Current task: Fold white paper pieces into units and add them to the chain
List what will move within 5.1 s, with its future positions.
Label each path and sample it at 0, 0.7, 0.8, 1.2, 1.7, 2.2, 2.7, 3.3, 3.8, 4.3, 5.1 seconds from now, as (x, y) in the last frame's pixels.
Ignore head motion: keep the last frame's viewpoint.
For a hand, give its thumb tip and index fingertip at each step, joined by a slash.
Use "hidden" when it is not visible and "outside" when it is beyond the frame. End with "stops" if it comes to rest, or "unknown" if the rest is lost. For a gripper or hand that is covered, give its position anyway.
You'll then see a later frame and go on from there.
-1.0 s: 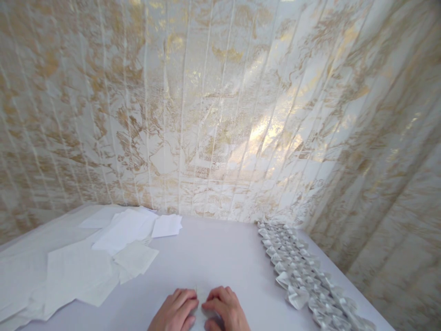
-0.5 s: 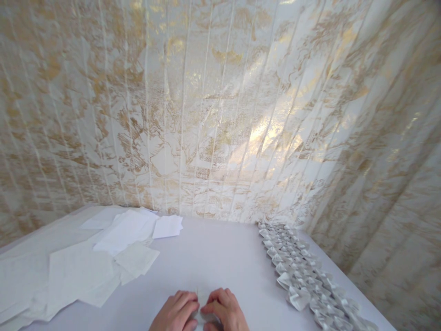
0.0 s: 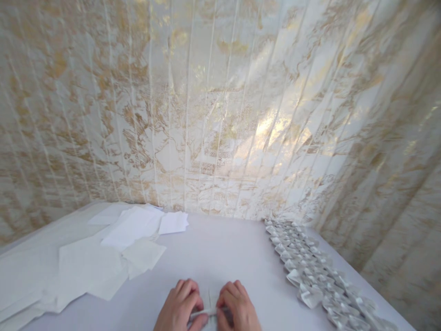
small folded white paper piece: (210, 306) (209, 325) (210, 323) (211, 324) (212, 322) (212, 325) (215, 303) (212, 313) (209, 312) (208, 311) (203, 310)
left hand: (197, 318)/(199, 316) (195, 321)/(202, 323) (195, 321)/(202, 323) (191, 325)/(203, 315) outside/(216, 301) outside/(213, 320) (205, 322)/(205, 300) (200, 325)/(203, 328) (193, 317)/(191, 328) (193, 315)/(192, 322) (194, 311)/(194, 313)
right hand: (224, 313)/(218, 314) (219, 316)/(218, 327) (216, 317)/(217, 325) (230, 316)/(225, 308) (231, 326)/(217, 309) (221, 318)/(224, 322) (223, 307)/(223, 314) (225, 314)/(222, 330) (224, 310)/(226, 323) (226, 309)/(223, 316) (212, 319)/(197, 329)

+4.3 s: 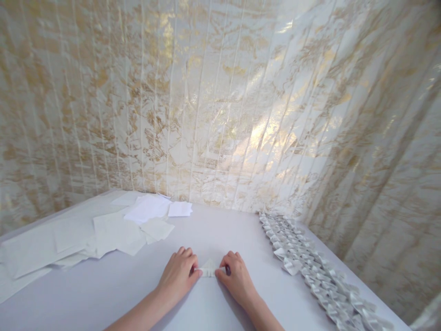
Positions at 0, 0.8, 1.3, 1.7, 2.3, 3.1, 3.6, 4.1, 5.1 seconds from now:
small folded white paper piece: (209, 269) (205, 267) (206, 268) (211, 271) (210, 268) (207, 263) (205, 258) (208, 255) (221, 270)
left hand: (197, 270)/(196, 275) (198, 268)/(197, 270) (196, 269)/(200, 269) (197, 270)/(200, 271) (195, 275)/(199, 273) (206, 263)/(205, 254) (214, 261)/(213, 267) (212, 260)/(211, 268) (221, 281)/(213, 284)
right hand: (223, 270)/(221, 274) (211, 274)/(200, 278) (208, 280)/(202, 282) (239, 278)/(219, 278) (231, 273)/(218, 260) (219, 267)/(211, 270) (211, 270)/(204, 258) (209, 267)/(203, 261) (219, 280)/(209, 259)

